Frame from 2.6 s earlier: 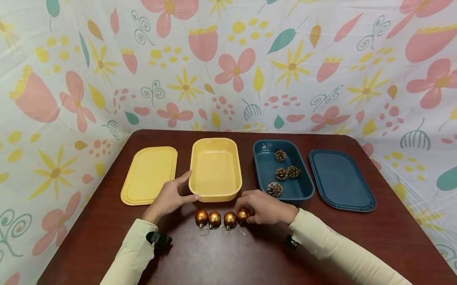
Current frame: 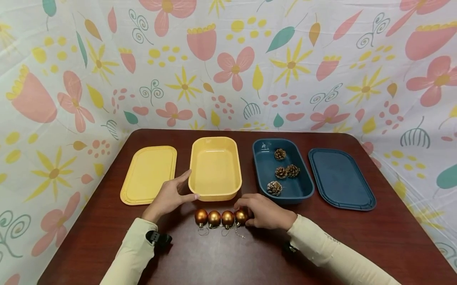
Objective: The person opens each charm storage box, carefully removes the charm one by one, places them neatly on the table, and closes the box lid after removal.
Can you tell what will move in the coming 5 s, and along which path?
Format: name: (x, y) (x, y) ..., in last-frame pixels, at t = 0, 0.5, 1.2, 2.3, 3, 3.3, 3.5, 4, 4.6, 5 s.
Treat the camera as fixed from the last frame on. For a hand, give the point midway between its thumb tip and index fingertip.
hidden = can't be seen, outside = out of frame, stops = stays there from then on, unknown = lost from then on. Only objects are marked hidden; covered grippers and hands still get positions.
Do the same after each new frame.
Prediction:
right hand: (247, 217) (246, 218) (246, 220) (245, 220) (246, 220) (246, 220) (247, 219) (246, 208) (239, 195) (245, 184)

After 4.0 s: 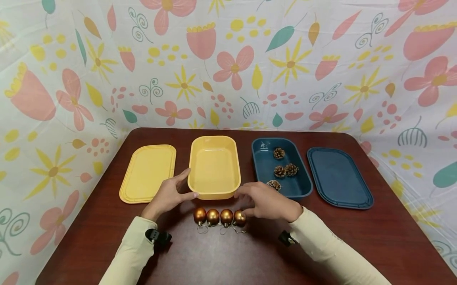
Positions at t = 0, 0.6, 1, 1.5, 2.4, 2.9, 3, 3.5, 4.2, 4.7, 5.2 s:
right hand: (245, 207) (238, 194) (245, 182) (266, 170) (299, 167) (304, 172) (304, 174) (304, 178) (304, 178) unknown

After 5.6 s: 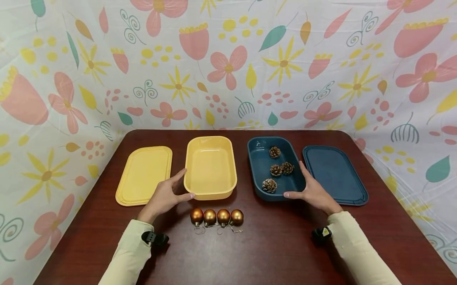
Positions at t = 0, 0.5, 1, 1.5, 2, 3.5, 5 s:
white-tipped pine cone: (269, 185) (269, 185) (269, 185) (269, 185) (269, 185) (269, 185) (273, 174)

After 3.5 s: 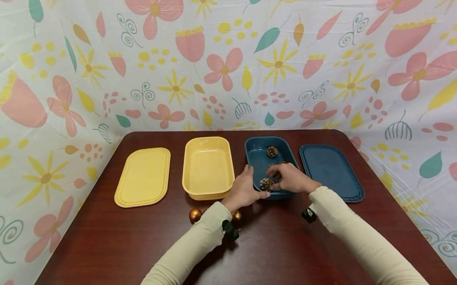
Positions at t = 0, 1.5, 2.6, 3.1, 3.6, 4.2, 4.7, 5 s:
white-tipped pine cone: (266, 184) (270, 173) (270, 195) (263, 219) (258, 218) (255, 215) (252, 211) (252, 212)
right hand: (276, 181) (277, 174) (279, 192) (270, 217) (266, 217) (262, 214) stops

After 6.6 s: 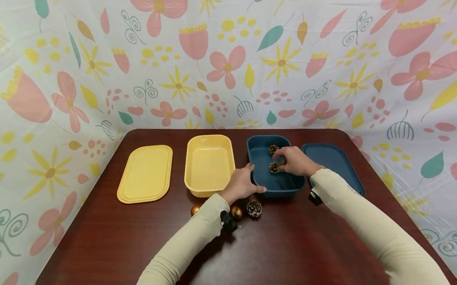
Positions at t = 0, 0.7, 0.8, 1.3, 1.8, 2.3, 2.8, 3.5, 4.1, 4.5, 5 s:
brown pine cone: (273, 168) (273, 169) (273, 168) (274, 167) (276, 165) (278, 178) (276, 196) (272, 210) (269, 210) stops
right hand: (282, 163) (280, 169) (280, 168) (280, 166) (284, 165) (285, 178) (284, 196) (279, 210) stops

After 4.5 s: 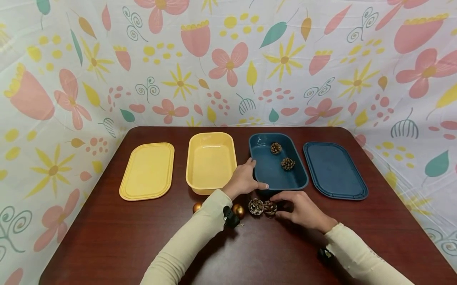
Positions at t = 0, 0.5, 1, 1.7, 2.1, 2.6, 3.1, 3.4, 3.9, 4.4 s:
right hand: (280, 208) (278, 209) (279, 207) (281, 204) (286, 203) (288, 190) (289, 143) (287, 138) (284, 140) (284, 142)

